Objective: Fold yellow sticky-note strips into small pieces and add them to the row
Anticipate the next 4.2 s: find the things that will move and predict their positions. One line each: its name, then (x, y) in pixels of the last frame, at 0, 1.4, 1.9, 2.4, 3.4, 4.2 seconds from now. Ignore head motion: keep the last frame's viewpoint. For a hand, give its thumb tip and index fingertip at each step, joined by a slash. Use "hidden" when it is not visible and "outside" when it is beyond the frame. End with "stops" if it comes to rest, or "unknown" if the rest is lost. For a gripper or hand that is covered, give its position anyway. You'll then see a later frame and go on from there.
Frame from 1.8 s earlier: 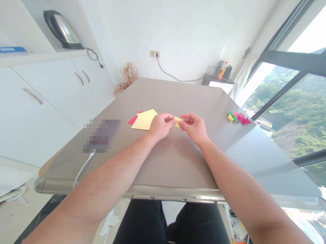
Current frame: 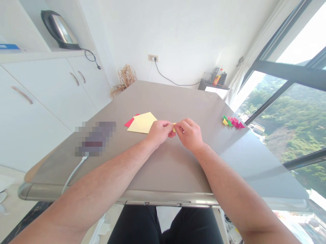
small folded yellow paper: (174, 127) (173, 125) (172, 120) (173, 122) (175, 123) (175, 125)
left hand: (174, 127)/(176, 129) (174, 128)/(174, 130) (175, 122)/(174, 123) (177, 125)/(175, 125) (176, 125)/(173, 127) (175, 124)/(173, 126)
right hand: (179, 125)/(177, 131) (177, 129)/(174, 131) (179, 125)/(177, 121) (175, 126)/(177, 127) (174, 128)/(176, 130) (176, 129)/(178, 131)

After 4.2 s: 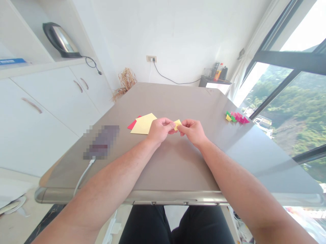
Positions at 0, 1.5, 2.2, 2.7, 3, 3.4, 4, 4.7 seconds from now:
right hand: (178, 128)/(180, 130) (179, 125)/(181, 128) (177, 124)/(178, 126) (177, 126)/(178, 127) (177, 127)/(177, 127) (178, 127)/(176, 125) (178, 125)/(178, 124) (177, 126)/(178, 127)

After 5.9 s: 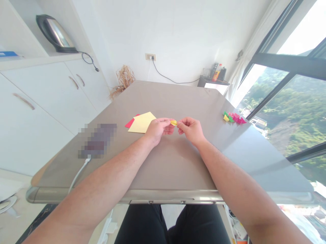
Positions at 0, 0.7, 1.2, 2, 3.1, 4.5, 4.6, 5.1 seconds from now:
left hand: (173, 122)/(174, 122) (174, 122)/(173, 119) (177, 122)/(176, 125) (178, 128)/(177, 121) stops

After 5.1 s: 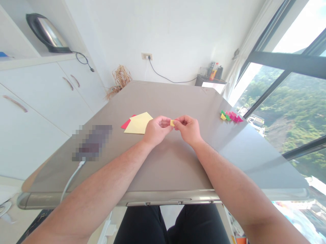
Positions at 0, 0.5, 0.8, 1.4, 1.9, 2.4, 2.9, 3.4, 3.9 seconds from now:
left hand: (175, 127)/(171, 122) (172, 123)/(172, 120) (172, 123)/(171, 120) (170, 123)/(168, 121) (171, 121)/(170, 119) (171, 123)/(170, 124) (170, 125)/(170, 126) (172, 123)/(171, 123) (173, 125)/(172, 125)
right hand: (173, 122)/(175, 124) (171, 124)/(173, 127) (171, 123)/(175, 129) (169, 124)/(173, 130) (172, 122)/(174, 128) (170, 124)/(173, 126) (169, 126)/(174, 126) (171, 122)/(175, 124) (173, 124)/(172, 123)

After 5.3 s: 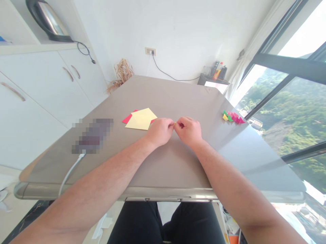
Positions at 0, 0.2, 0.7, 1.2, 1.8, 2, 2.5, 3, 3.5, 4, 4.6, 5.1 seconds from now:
left hand: (173, 127)/(176, 131) (173, 126)/(175, 132) (174, 125)/(177, 127) (174, 123)/(176, 125) (176, 123)/(173, 124) (177, 124)/(173, 124) (177, 129)/(172, 130) (175, 125)/(169, 127) (175, 123)/(170, 125) (170, 120)/(167, 116) (174, 124)/(174, 124) (174, 126)/(174, 126)
right hand: (179, 125)/(179, 129) (179, 125)/(179, 129) (178, 125)/(179, 128) (178, 124)/(178, 128) (176, 123)/(177, 125) (175, 124)/(177, 126) (174, 127)/(176, 128) (174, 124)/(175, 127) (171, 124)/(174, 128) (173, 124)/(174, 120) (173, 124)/(174, 126) (176, 126)/(177, 128)

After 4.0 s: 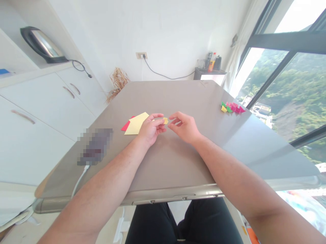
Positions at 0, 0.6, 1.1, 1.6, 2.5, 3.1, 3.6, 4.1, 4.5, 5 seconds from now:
small folded yellow paper: (166, 121) (169, 124) (170, 127) (171, 126) (167, 120) (169, 125) (170, 120) (168, 119) (168, 121) (169, 126)
left hand: (166, 121)/(163, 117) (171, 123)/(171, 123) (171, 125)/(171, 126) (168, 125)/(171, 125) (166, 117)/(165, 118) (170, 122)/(171, 121) (173, 121)/(170, 118) (171, 120)/(167, 120) (169, 119)/(167, 120) (173, 122)/(170, 124)
right hand: (170, 124)/(170, 120) (170, 124)/(171, 126) (172, 125)/(174, 127) (173, 124)/(175, 125) (171, 123)/(171, 123) (171, 126)/(172, 130) (172, 123)/(172, 125) (170, 123)/(171, 124) (170, 124)/(171, 124) (173, 121)/(175, 125)

